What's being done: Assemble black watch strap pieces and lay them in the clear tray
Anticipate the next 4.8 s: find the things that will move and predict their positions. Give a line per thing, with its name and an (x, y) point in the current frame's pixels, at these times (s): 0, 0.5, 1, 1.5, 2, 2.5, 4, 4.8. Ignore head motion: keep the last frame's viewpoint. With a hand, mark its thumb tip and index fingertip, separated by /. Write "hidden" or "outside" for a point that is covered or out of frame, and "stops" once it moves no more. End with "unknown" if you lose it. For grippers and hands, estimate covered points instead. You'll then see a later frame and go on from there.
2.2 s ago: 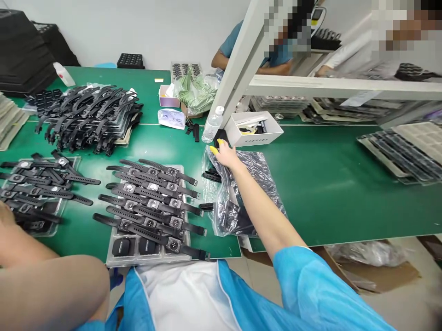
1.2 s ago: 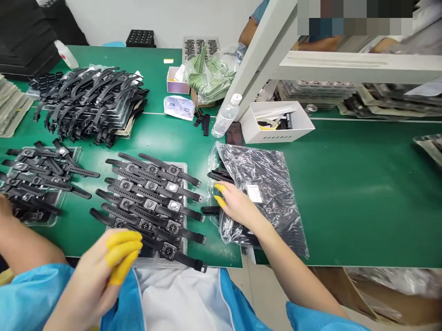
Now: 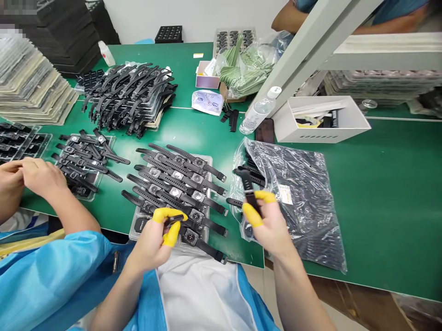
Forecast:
black smartwatch body: (175, 219) (171, 200) (206, 221) (207, 222) (204, 228) (202, 226) (199, 240) (188, 239)
black watch strap: (242, 208) (244, 213) (218, 244) (219, 242) (219, 247) (216, 246) (204, 246) (204, 247)
left hand: (173, 226)/(179, 215) (177, 206)/(176, 196) (198, 225)/(220, 213) (202, 231)/(218, 213) (200, 238)/(210, 222) (198, 238)/(208, 219) (193, 242)/(211, 228) (174, 242)/(190, 222)

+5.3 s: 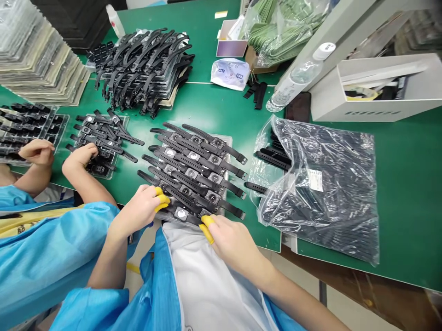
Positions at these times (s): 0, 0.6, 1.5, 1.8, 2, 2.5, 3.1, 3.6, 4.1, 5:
black smartwatch body: (159, 203) (158, 204) (217, 203) (221, 205) (222, 206) (223, 207) (222, 207) (178, 194) (225, 224) (210, 238)
black watch strap: (196, 222) (165, 192) stops
black watch strap: (256, 188) (255, 187) (226, 229) (230, 227) (230, 222) (236, 225) (229, 216) (205, 216) (225, 234) (215, 245)
left hand: (160, 202)/(168, 204) (157, 208)/(155, 209) (210, 211)/(223, 196) (210, 209)/(232, 197) (213, 211)/(233, 200) (217, 217)/(231, 200) (214, 218)/(231, 202) (186, 197)/(182, 193) (210, 225)/(238, 213) (209, 250)/(219, 234)
right hand: (207, 227)/(206, 232) (264, 189)/(262, 188) (218, 225)/(215, 219) (226, 218)/(220, 223) (228, 214)/(223, 222) (231, 209)/(227, 221) (229, 213)/(222, 222) (220, 229)/(218, 237) (227, 233)/(222, 241) (219, 245)/(214, 250)

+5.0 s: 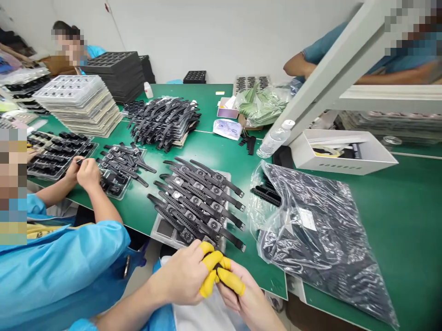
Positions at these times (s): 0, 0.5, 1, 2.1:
black smartwatch body: (213, 264) (203, 255) (194, 248) (169, 232)
black watch strap: (218, 273) (215, 267) (214, 261) (188, 246)
left hand: (212, 276)/(222, 261) (216, 284)/(212, 269) (177, 253)/(188, 242) (159, 238)/(157, 239)

